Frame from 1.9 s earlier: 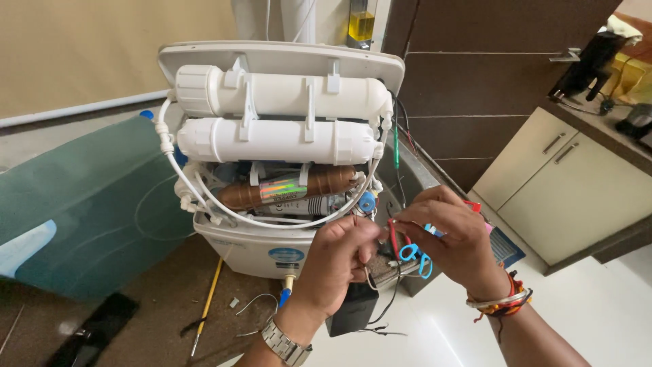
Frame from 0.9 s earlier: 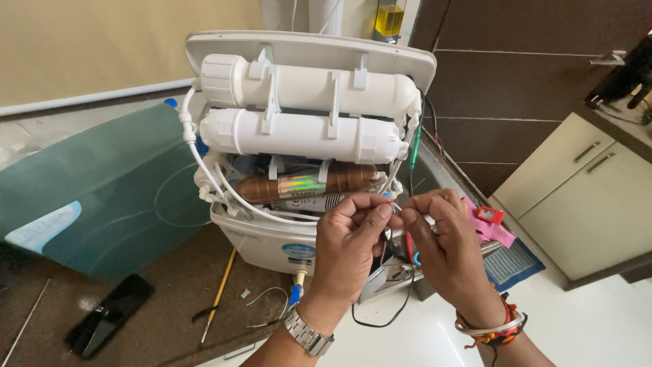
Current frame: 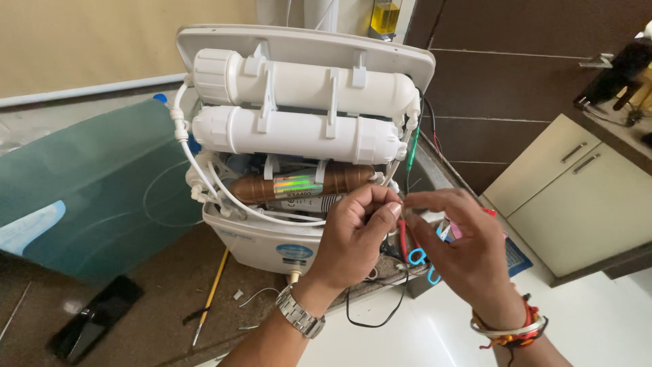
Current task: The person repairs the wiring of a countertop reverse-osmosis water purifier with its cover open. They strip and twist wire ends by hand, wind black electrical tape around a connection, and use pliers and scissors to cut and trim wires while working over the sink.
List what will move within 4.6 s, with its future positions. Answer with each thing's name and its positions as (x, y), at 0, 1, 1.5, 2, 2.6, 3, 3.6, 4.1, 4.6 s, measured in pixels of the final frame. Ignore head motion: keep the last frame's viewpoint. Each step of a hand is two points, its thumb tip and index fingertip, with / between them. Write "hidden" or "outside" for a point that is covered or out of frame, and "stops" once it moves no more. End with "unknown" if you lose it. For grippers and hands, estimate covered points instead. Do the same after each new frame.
black power adapter with cord: (389, 273) (425, 289) (399, 339) (391, 316) (388, 319) (386, 317) (386, 318) (383, 323) (380, 312)
thin white purifier wire: (393, 186) (443, 245) (445, 241) (436, 237) (436, 239) (436, 236) (435, 237) (432, 239) (424, 233)
left hand: (396, 208)/(401, 213) (445, 252)/(441, 238) (443, 256)/(445, 262) (434, 257)/(439, 259) (437, 258)/(441, 257) (436, 259)/(437, 259) (434, 261)/(438, 260) (428, 256)/(433, 260) (423, 251)/(425, 256)
right hand: (409, 220)/(411, 200) (455, 265)/(452, 248) (464, 294)/(462, 284) (451, 281)/(469, 256) (442, 268)/(449, 267) (456, 270)/(460, 257) (455, 270)/(449, 275) (437, 273)/(442, 269) (439, 258)/(431, 266)

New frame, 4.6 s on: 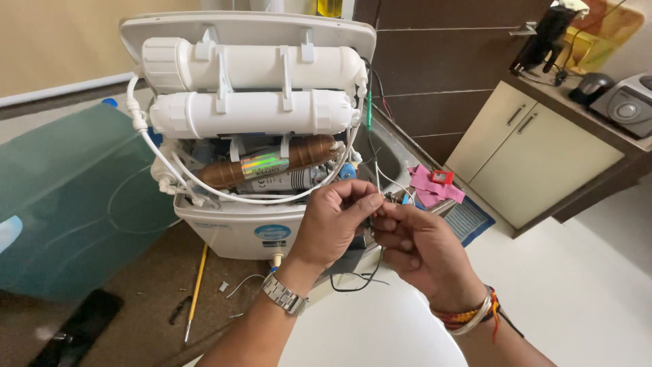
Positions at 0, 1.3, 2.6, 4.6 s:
black power adapter with cord: (348, 257) (342, 261) (335, 269) (336, 272)
thin white purifier wire: (379, 181) (359, 189) (362, 190) (347, 194)
left hand: (378, 196)/(382, 202) (351, 192)/(353, 196) (357, 200)/(357, 203) (332, 198)/(338, 207)
right hand: (395, 203)/(389, 211) (366, 208)/(371, 198) (366, 217)/(370, 208) (429, 366)/(464, 352)

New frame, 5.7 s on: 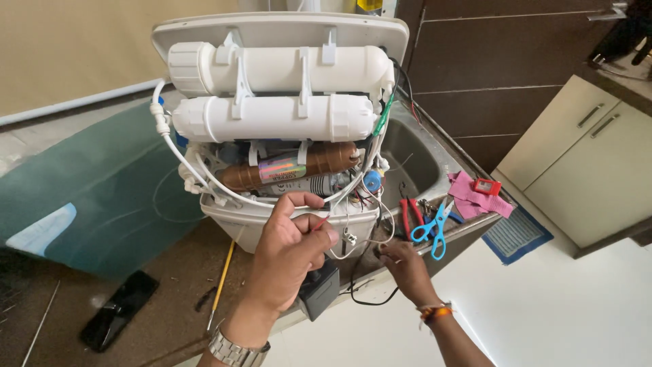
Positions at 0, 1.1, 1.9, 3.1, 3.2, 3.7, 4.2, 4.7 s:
thin white purifier wire: (346, 216) (358, 212) (354, 216) (351, 216) (351, 216) (352, 216) (353, 217) (360, 218)
black electrical tape roll: (379, 250) (383, 273) (381, 266) (379, 260) (381, 258) (377, 263) (383, 261) (374, 272)
left hand: (332, 235)/(322, 208) (381, 270)/(381, 255) (369, 268)/(367, 256) (365, 257)/(360, 253) (371, 264)/(368, 251) (368, 264)/(358, 255) (370, 261)/(367, 257) (361, 259)/(347, 254)
right hand: (383, 259)/(383, 250) (377, 293)/(386, 273) (378, 288)/(380, 263) (380, 282)/(385, 266) (380, 279)/(386, 263) (374, 283)/(378, 263) (379, 279)/(387, 263) (375, 294)/(381, 275)

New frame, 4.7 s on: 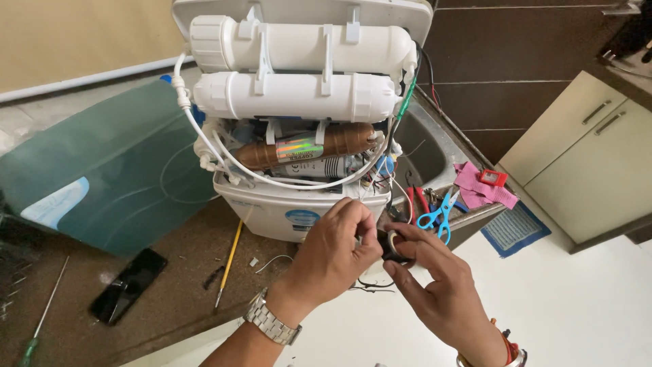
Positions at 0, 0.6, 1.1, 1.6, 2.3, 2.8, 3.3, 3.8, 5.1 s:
black power adapter with cord: hidden (349, 277) (318, 305) (333, 296) (335, 280) (332, 279) (329, 278) hidden hidden
thin white purifier wire: (377, 196) (366, 199) (365, 196) (359, 200) (358, 199) (362, 185) (357, 185) (367, 192) (359, 182)
black electrical tape roll: (391, 246) (409, 205) (390, 180) (367, 223) (369, 222) (352, 207) (336, 199) (367, 221) (346, 208)
left hand: (377, 235)/(364, 229) (353, 238)/(347, 214) (360, 224)/(365, 223) (345, 229)/(346, 213) (344, 227)/(354, 218) (344, 225)/(346, 218) (344, 213)/(346, 230) (343, 216)/(340, 221) (347, 228)/(338, 225)
right hand: (388, 269)/(394, 252) (431, 218)/(408, 209) (413, 181)/(396, 173) (378, 231)/(365, 228) (379, 230)/(369, 229) (352, 222)/(359, 210) (361, 221)/(357, 190) (381, 228)/(379, 225) (355, 232)/(350, 209)

